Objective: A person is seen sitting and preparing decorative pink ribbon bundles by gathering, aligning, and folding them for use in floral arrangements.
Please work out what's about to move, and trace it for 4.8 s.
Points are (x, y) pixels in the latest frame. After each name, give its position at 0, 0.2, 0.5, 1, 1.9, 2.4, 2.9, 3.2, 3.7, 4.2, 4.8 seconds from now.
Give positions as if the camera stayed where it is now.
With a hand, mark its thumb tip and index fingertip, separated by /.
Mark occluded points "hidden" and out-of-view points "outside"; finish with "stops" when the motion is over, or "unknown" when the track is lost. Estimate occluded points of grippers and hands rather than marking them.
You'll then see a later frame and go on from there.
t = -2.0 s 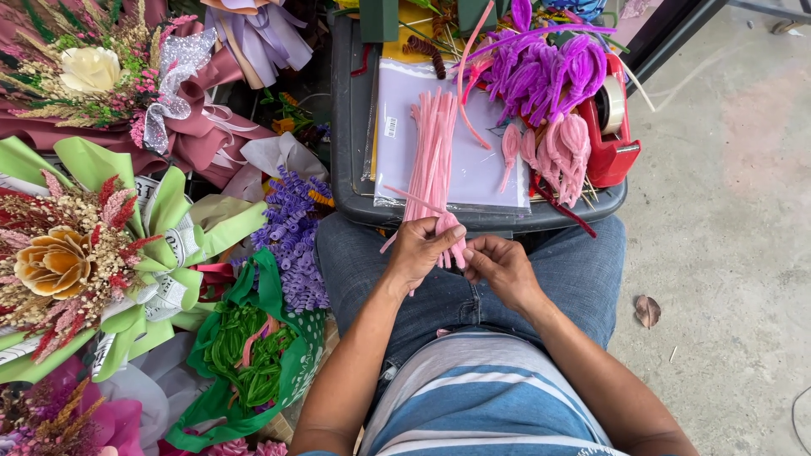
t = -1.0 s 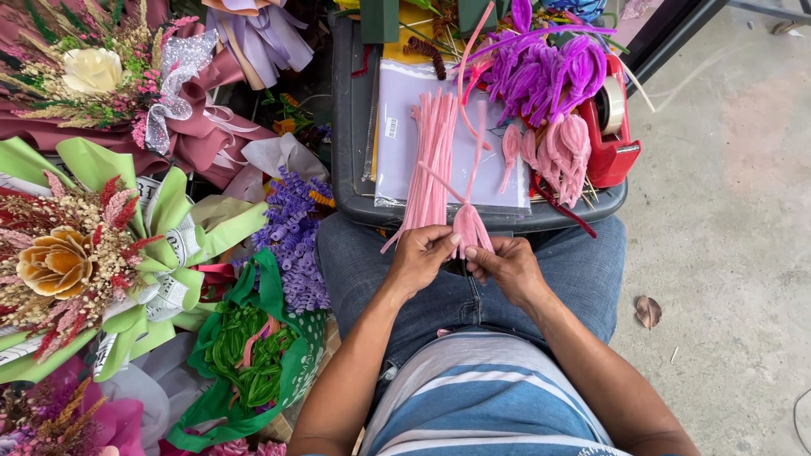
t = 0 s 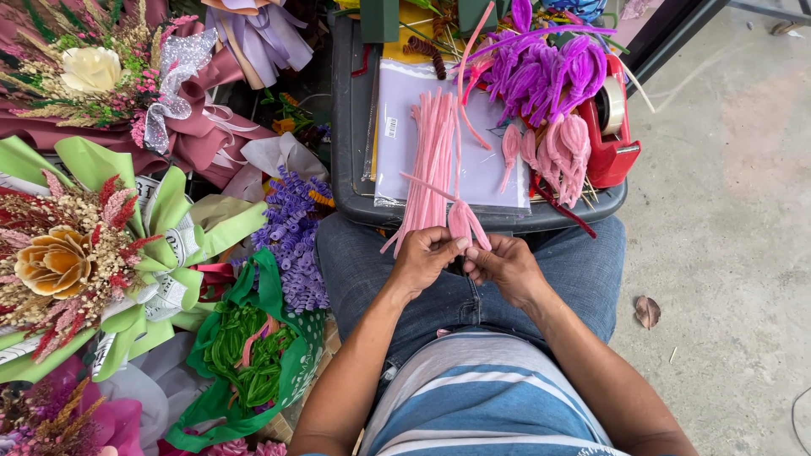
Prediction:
pink pipe cleaner petal: (464, 224) (463, 224) (465, 225) (459, 220) (460, 214) (470, 231) (465, 229) (466, 234) (468, 240) (470, 239) (468, 227)
left hand: (465, 241)/(463, 247) (463, 241)/(460, 249) (467, 245)/(463, 251) (463, 237)/(459, 247) (466, 231)/(463, 247) (467, 247)/(457, 255) (460, 243)/(450, 251) (466, 253)/(456, 265) (470, 259)/(455, 273) (469, 256)/(451, 271) (469, 245)/(456, 265)
right hand: (470, 249)/(471, 254) (469, 248)/(473, 254) (466, 253)/(469, 257) (471, 242)/(470, 239) (467, 248)/(464, 239) (489, 214)/(482, 188) (489, 224)/(486, 222) (479, 219)/(479, 219) (476, 221)/(472, 219) (479, 219)/(471, 213) (494, 206)/(481, 196)

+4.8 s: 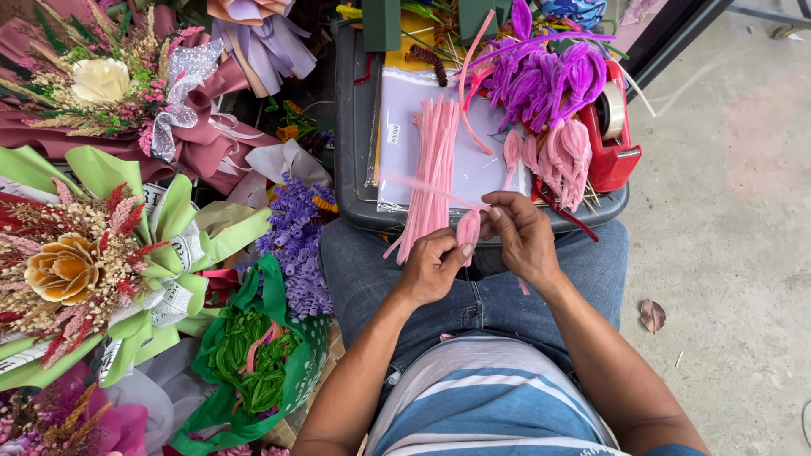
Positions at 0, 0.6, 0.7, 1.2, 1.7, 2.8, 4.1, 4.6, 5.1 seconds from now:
pink pipe cleaner petal: (469, 229) (467, 220) (467, 220) (474, 236) (465, 219) (461, 216) (465, 224) (463, 226) (456, 247)
left hand: (471, 248)/(457, 267) (477, 239)/(468, 263) (476, 240)/(467, 264) (477, 255)/(463, 273) (475, 236)/(465, 260) (477, 234)/(464, 258) (480, 240)/(479, 261) (472, 245)/(478, 241) (453, 216)/(445, 245)
right hand: (494, 209)/(482, 199) (478, 226)/(479, 213) (480, 226)/(481, 215) (486, 216)/(484, 212) (481, 231)/(483, 223) (474, 234)/(470, 222) (480, 242)/(468, 252) (471, 251)/(474, 266) (464, 267)/(471, 289)

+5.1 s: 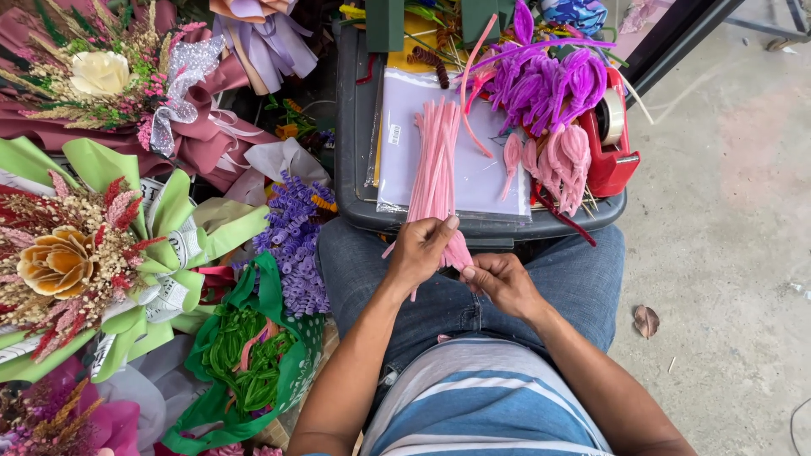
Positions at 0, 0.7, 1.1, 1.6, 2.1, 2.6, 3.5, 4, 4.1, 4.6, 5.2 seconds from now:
pink pipe cleaner petal: (456, 250) (459, 243) (456, 242) (453, 243) (454, 239) (452, 235) (461, 231) (459, 238) (458, 253) (462, 253) (469, 264)
left hand: (453, 219)/(445, 248) (459, 224)/(455, 239) (477, 249)/(462, 264) (465, 238)/(449, 256) (469, 237)/(453, 255) (473, 229)/(457, 249) (482, 247)/(476, 266) (472, 248)/(472, 254) (461, 237)/(467, 226) (450, 226)/(479, 218) (459, 244)/(453, 256)
right hand: (464, 270)/(470, 292) (457, 266)/(465, 288) (458, 272)/(463, 287) (469, 266)/(467, 260) (463, 262)/(455, 258) (454, 261)/(460, 271) (461, 267)/(464, 276) (464, 264)/(466, 291) (462, 272)/(467, 296) (472, 274)/(480, 295) (485, 279)/(493, 303)

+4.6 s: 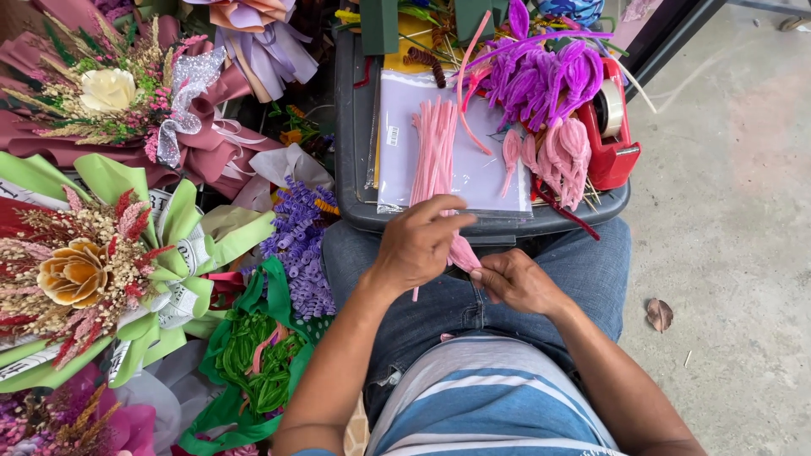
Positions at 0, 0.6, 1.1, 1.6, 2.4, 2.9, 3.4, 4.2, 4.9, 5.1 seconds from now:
pink pipe cleaner petal: (463, 253) (470, 264) (471, 245) (473, 237) (471, 229) (471, 231) (458, 247) (465, 243) (460, 250) (459, 249)
left hand: (449, 226)/(477, 218) (458, 244)/(453, 256) (452, 232)/(456, 230) (456, 236)/(464, 241) (467, 253)/(465, 238) (469, 255)/(468, 239) (447, 226)/(451, 243) (454, 233)/(453, 248) (469, 248)/(461, 244) (467, 251)/(461, 243)
right hand: (474, 273)/(483, 294) (486, 279)/(496, 302) (488, 262)/(489, 286) (484, 256)/(479, 278) (473, 246)/(480, 283) (468, 248)/(477, 281) (463, 264)/(470, 291) (477, 258)/(479, 283) (472, 273)/(486, 294) (466, 276)/(483, 296)

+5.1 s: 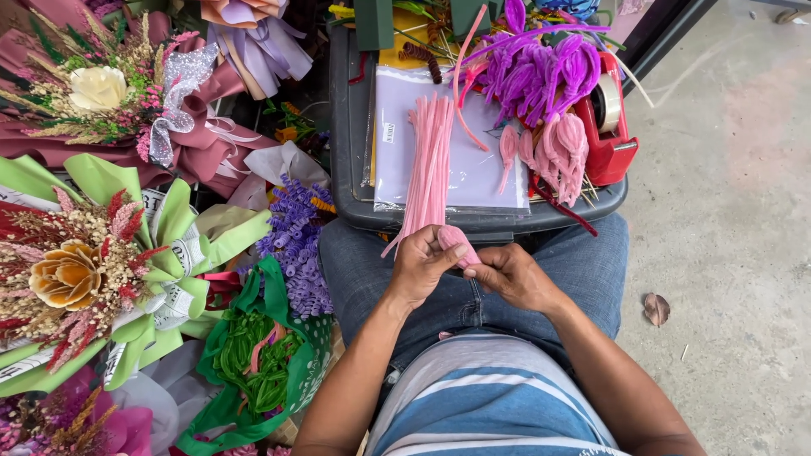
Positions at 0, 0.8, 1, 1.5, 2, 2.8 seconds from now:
left hand: (466, 247)/(459, 238) (467, 241)/(457, 236) (462, 238)/(452, 237) (444, 220)/(448, 240) (442, 229)/(445, 216) (454, 249)/(466, 239)
right hand: (465, 272)/(482, 292) (464, 266)/(479, 283) (464, 265)/(478, 278) (475, 261)/(477, 288) (484, 255)/(487, 284) (475, 249)/(473, 277)

